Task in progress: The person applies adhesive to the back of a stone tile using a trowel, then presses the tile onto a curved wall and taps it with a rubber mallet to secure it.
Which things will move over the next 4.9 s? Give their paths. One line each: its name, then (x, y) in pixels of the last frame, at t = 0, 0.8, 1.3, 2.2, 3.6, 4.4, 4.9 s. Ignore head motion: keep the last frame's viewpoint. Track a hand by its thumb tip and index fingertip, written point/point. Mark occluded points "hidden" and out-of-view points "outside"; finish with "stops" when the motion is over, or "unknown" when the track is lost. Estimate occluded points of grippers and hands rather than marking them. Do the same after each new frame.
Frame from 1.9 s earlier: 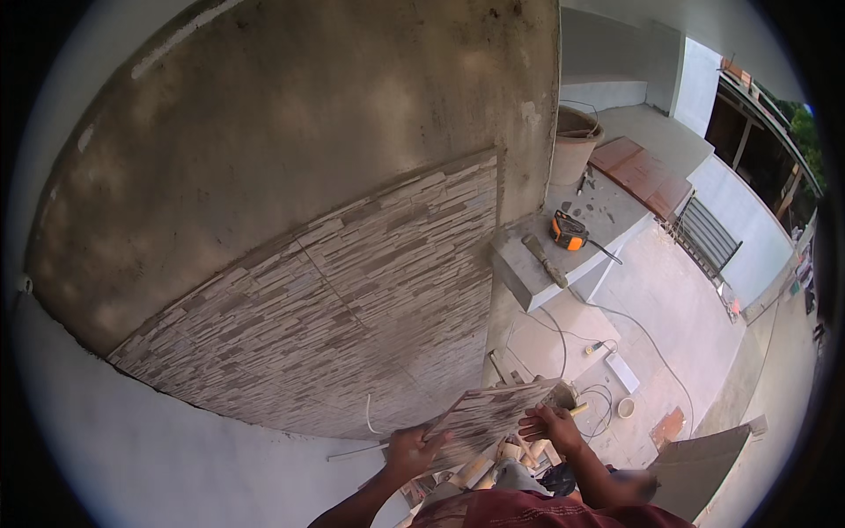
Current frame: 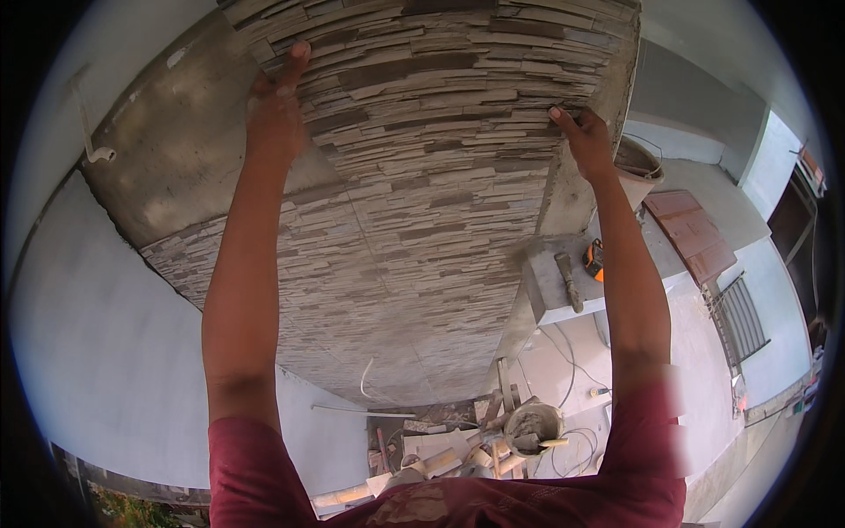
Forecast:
square stone-pattern tile with pink back: (436, 86) (435, 60) (442, 63) (442, 83) (436, 65) (438, 98) (441, 82)
left hand: (312, 52)/(293, 60) (332, 35)/(309, 48) (341, 48)/(298, 51) (349, 41)/(315, 52) (342, 37)/(305, 55) (330, 44)/(300, 58) (324, 42)/(295, 60)
right hand: (552, 107)/(561, 118) (535, 100)/(562, 97) (533, 100)/(562, 96) (540, 94)/(571, 100) (542, 93)/(572, 94) (536, 90)/(572, 102) (535, 89)/(568, 101)

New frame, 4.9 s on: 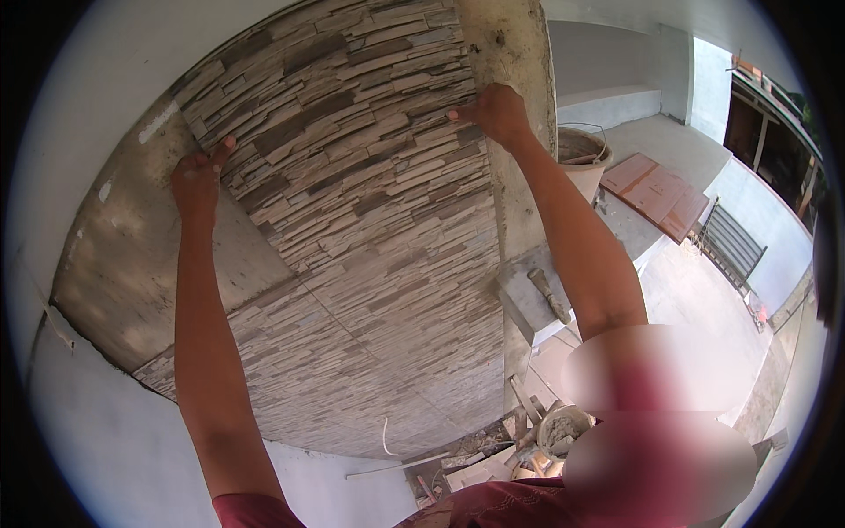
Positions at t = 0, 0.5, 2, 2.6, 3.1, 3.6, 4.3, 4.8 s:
square stone-pattern tile with pink back: (350, 145) (343, 125) (402, 488) (418, 514) (442, 499) (440, 490) (464, 511) (495, 523)
left hand: (227, 140)/(207, 165) (230, 142)/(209, 172) (359, 507)/(352, 505) (365, 527)/(362, 525) (395, 507)/(397, 503) (396, 502)/(394, 499) (432, 524)/(439, 518) outside
right hand: (447, 118)/(485, 117) (443, 117)/(473, 97) (508, 390)/(521, 384) (527, 308)/(527, 294) unknown

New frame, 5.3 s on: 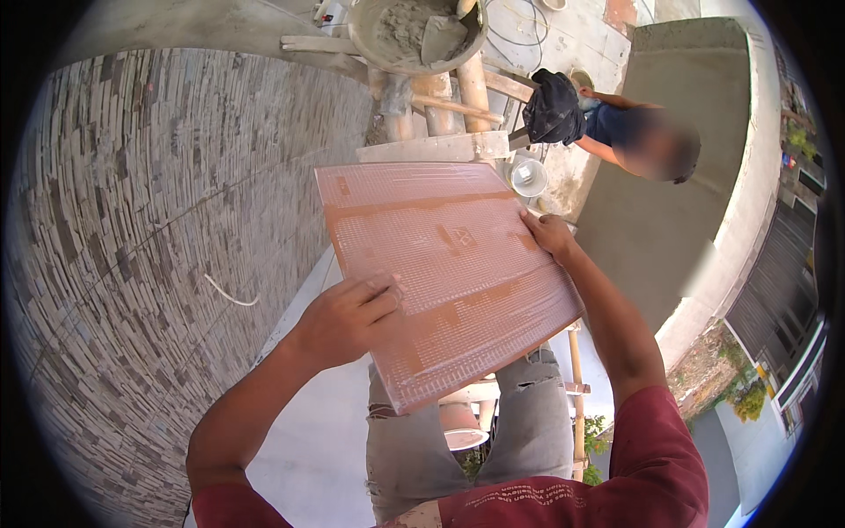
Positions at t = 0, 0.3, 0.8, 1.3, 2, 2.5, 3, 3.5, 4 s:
square stone-pattern tile with pink back: (446, 264) (440, 207) (442, 184) (444, 179) (436, 148) (430, 147) (430, 141) stops
metal trowel with wooden handle: (454, 22) (454, 22) (454, 22) (454, 22) (454, 22) (454, 22) (454, 14) (440, 5) outside
left hand: (388, 318)/(389, 314) (373, 262)/(378, 252) (386, 236)/(391, 229) (368, 216)/(362, 206) (362, 177)/(371, 188) (365, 174)/(370, 188) (369, 177)/(371, 186) (379, 189)/(383, 187) (379, 189)/(384, 197)
right hand: (520, 214)/(533, 234) (514, 181)/(523, 201) (509, 163)/(515, 181) (512, 141)/(524, 148) (515, 122)/(506, 136) (502, 118)/(516, 115) outside (458, 5)/(465, 4) outside

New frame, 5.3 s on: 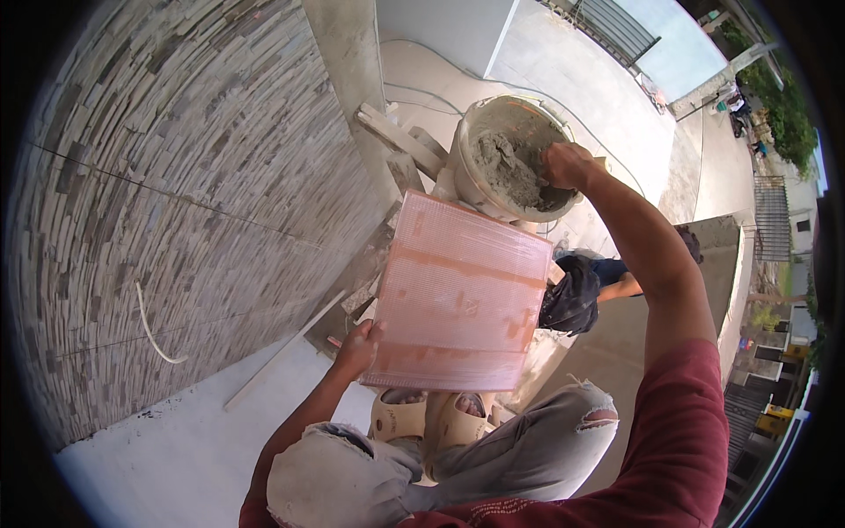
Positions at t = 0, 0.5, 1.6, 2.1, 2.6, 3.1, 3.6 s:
metal trowel with wooden handle: (548, 172) (543, 186) (494, 298) (570, 202) (507, 310) (520, 298) (511, 332)
left hand: (380, 323)/(380, 336) (381, 323)/(386, 333) (369, 315)/(385, 319) (369, 316)/(376, 314) (372, 335)/(391, 340) (371, 333)/(387, 338) (366, 335)/(384, 340)
right hand: (549, 175)/(550, 172) (531, 181)/(548, 185) (494, 323)/(505, 305) (571, 230)/(578, 217) (530, 306)/(529, 328) (528, 318)/(539, 310) (535, 318)/(536, 342)

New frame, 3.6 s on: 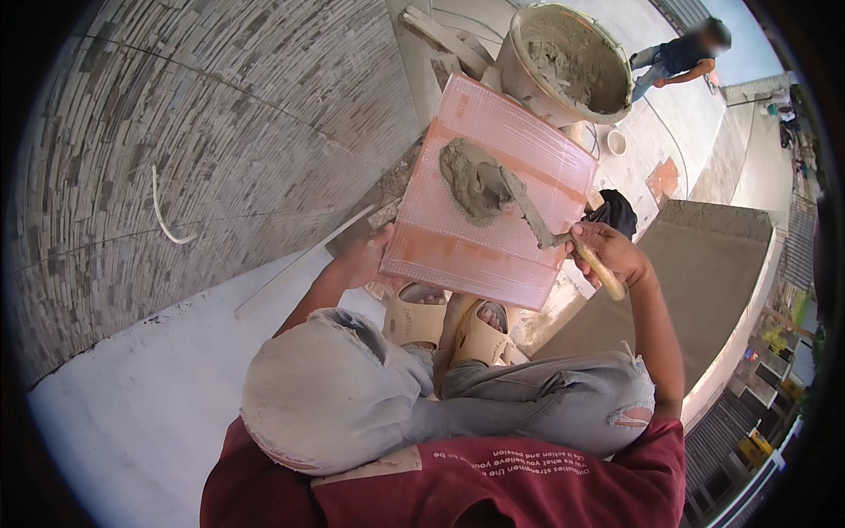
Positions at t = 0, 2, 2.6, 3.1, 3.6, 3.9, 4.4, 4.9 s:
metal trowel with wooden handle: (547, 238) (522, 148) (500, 202) (487, 175) (515, 137) (512, 150) (505, 157) (502, 173)
right hand: (575, 223)/(572, 252) (530, 164)/(541, 158) (515, 197)/(512, 224) (503, 176)/(513, 201) (516, 144)/(527, 147) (523, 140)/(526, 171) (514, 152)/(523, 167) (515, 162)/(524, 195)

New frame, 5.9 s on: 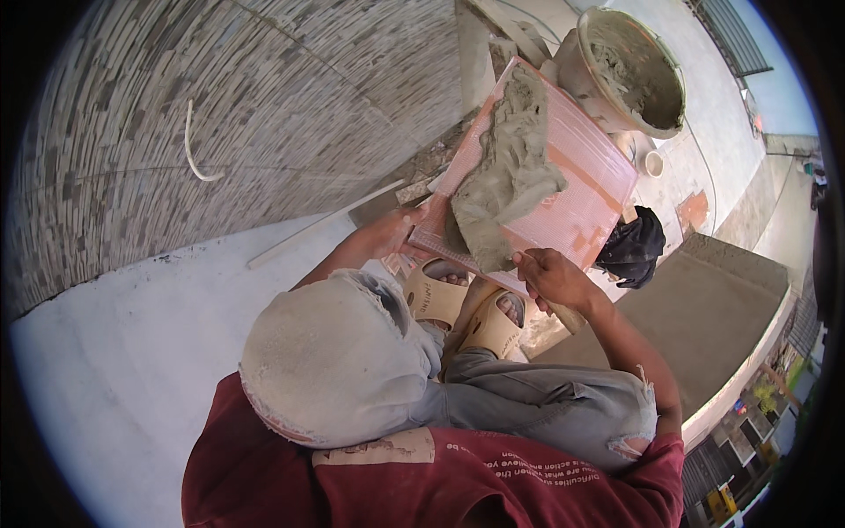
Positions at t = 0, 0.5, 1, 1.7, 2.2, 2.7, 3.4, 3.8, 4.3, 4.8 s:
metal trowel with wooden handle: (503, 259) (512, 253) (517, 204) (494, 206) (545, 176) (572, 139) (560, 156) (560, 130) (561, 229) (512, 250)
left hand: (428, 201)/(441, 219) (419, 208)/(436, 222) (418, 208)/(434, 227) (410, 197)/(433, 232) (415, 211)/(433, 231) (410, 224)/(426, 235) stops
right hand: (517, 257)/(529, 283) (524, 264)/(534, 259) (540, 215)/(545, 210) (519, 208)/(525, 210) (561, 187)/(570, 185) (584, 158)/(585, 161) (560, 158)/(572, 172) (573, 144)/(572, 146) (570, 224)/(587, 243) (523, 249)/(543, 255)

